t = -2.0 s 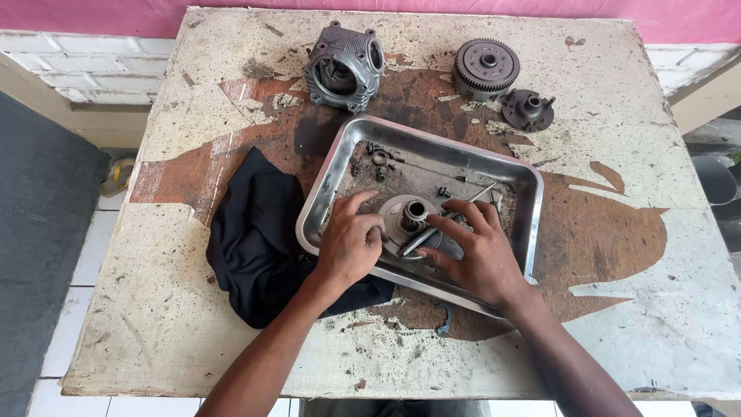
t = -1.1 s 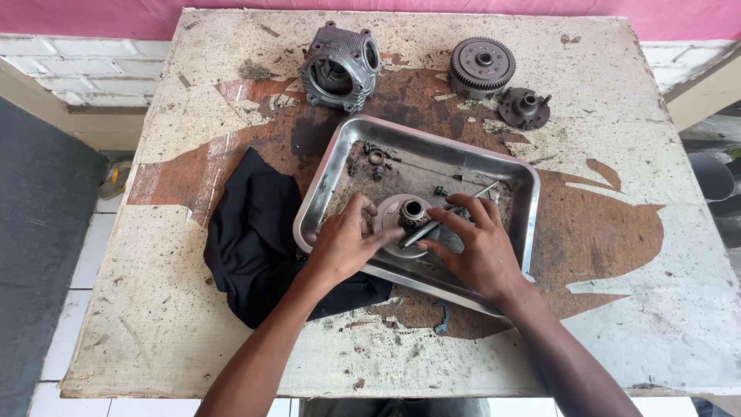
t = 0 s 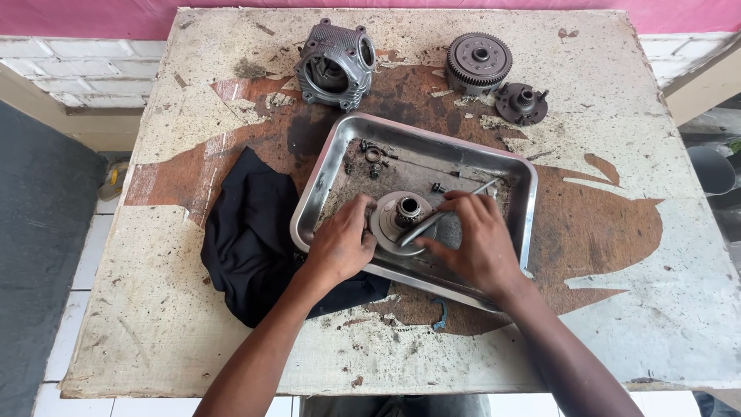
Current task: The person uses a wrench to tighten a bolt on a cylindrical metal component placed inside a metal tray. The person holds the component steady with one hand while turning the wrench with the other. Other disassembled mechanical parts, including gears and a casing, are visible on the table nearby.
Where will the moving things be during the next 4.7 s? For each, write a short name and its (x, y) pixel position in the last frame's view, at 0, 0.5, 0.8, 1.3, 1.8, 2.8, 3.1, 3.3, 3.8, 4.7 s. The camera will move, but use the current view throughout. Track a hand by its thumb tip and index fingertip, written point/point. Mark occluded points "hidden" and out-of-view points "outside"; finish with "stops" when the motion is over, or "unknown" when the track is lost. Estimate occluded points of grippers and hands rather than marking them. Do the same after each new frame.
Y-shaped metal socket wrench: (445, 213) (444, 215) (448, 212) (448, 211) (487, 191) (472, 199) (477, 201) (466, 204) (457, 197) (455, 194)
left hand: (366, 236)/(373, 205) (371, 244)/(375, 198) (369, 243)/(378, 199) (374, 252)/(378, 199) (372, 251)/(384, 198) (376, 254)/(384, 201) (377, 254)/(385, 203) (378, 254)/(384, 201) (406, 255)/(385, 199) (396, 259)/(387, 198)
right hand: (421, 242)/(439, 207) (419, 243)/(436, 212) (421, 244)/(432, 215) (423, 240)/(427, 217) (457, 209)/(472, 187) (443, 218)/(451, 202) (443, 223)/(454, 202) (433, 225)/(443, 203) (431, 216)/(439, 199) (431, 218)/(438, 200)

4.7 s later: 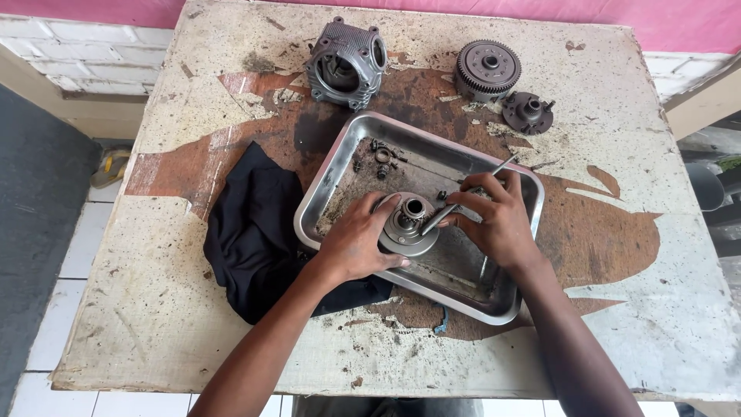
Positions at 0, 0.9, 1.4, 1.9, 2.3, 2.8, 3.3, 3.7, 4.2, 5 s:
Y-shaped metal socket wrench: (465, 198) (463, 204) (484, 195) (450, 216) (451, 216) (440, 220) (455, 208) stops
right hand: (440, 220)/(448, 202) (438, 230)/(444, 210) (457, 214)/(468, 193) (426, 238)/(438, 215) (433, 231)/(435, 217) (424, 236)/(424, 220) (437, 225)/(446, 206) (438, 225)/(443, 208) (445, 220)/(446, 205) (444, 221)/(445, 204)

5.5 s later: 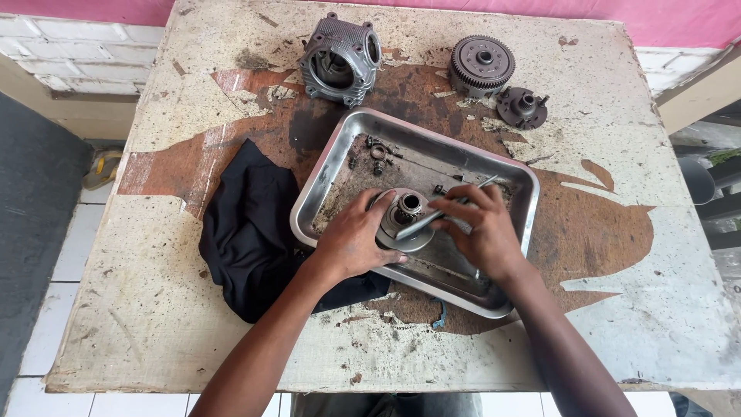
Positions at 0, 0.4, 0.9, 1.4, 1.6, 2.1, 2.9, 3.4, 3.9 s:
Y-shaped metal socket wrench: (448, 210) (452, 207) (448, 216) (437, 227) (445, 219) stops
left hand: (401, 257)/(391, 196) (402, 257)/(392, 195) (392, 260)/(388, 188) (379, 221)/(386, 194) (373, 217)/(383, 196) (372, 218)/(380, 196) (345, 233)/(372, 231) (354, 225)/(368, 227) (355, 222)/(362, 239)
right hand: (431, 226)/(430, 207) (436, 225)/(435, 204) (432, 235)/(438, 218) (423, 244)/(427, 226) (431, 237)/(436, 217) (430, 235)/(435, 215) (430, 235)/(437, 214) (430, 236)/(432, 219) (431, 234)/(430, 214)

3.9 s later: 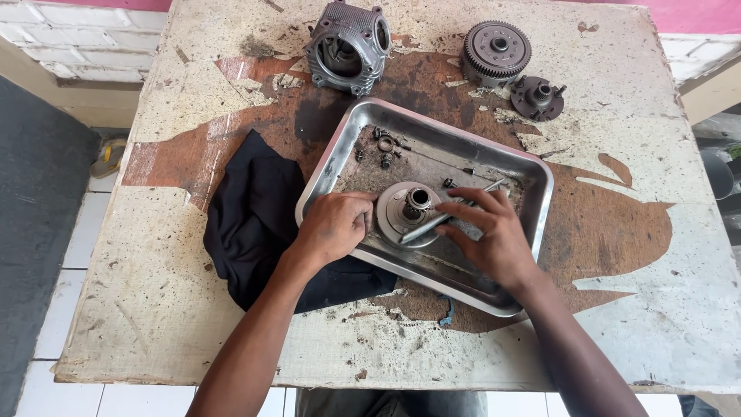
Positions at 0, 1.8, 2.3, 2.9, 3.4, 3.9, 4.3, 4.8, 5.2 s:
Y-shaped metal socket wrench: (453, 213) (453, 217) (448, 214) (451, 211) (446, 218) (458, 207) (438, 220) stops
right hand: (439, 229)/(438, 208) (434, 231)/(435, 208) (430, 230)/(430, 205) (431, 227)/(431, 203) (432, 236)/(424, 214) (443, 225)/(439, 203) (421, 249)/(419, 219) (424, 240)/(425, 209) (427, 232)/(423, 212)

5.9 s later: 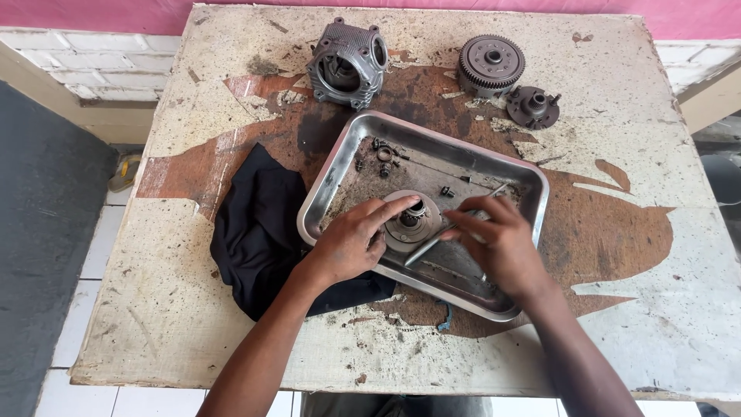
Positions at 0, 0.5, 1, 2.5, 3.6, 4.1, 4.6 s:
Y-shaped metal socket wrench: (455, 227) (460, 219) (443, 223) (471, 205) (448, 223) (441, 221) (447, 215)
left hand: (379, 238)/(411, 198) (376, 244)/(413, 198) (378, 251)/(412, 199) stops
right hand: (443, 234)/(445, 216) (454, 227)/(464, 191) (429, 239)/(434, 216) (450, 219)/(459, 202) (428, 239)/(435, 220) (427, 238)/(429, 224) (427, 234)/(433, 216)

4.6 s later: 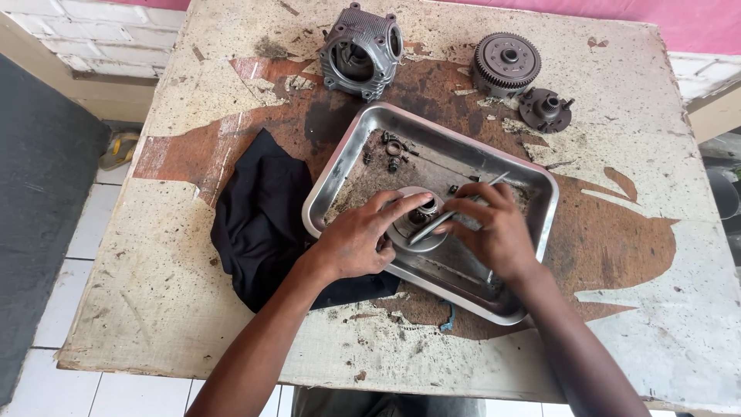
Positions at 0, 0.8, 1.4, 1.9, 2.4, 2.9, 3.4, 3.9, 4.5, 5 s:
Y-shaped metal socket wrench: (457, 211) (449, 217) (465, 206) (470, 203) (466, 214) (464, 214) (448, 224) (447, 227) (460, 215) (467, 208)
right hand: (436, 229)/(442, 211) (434, 234)/(436, 217) (447, 222)/(452, 202) (445, 224)/(453, 202) (446, 233)/(448, 209) (442, 233)/(444, 212) (428, 242)/(429, 227) (428, 242)/(431, 226) (438, 230)/(444, 216) (448, 224)/(452, 209)

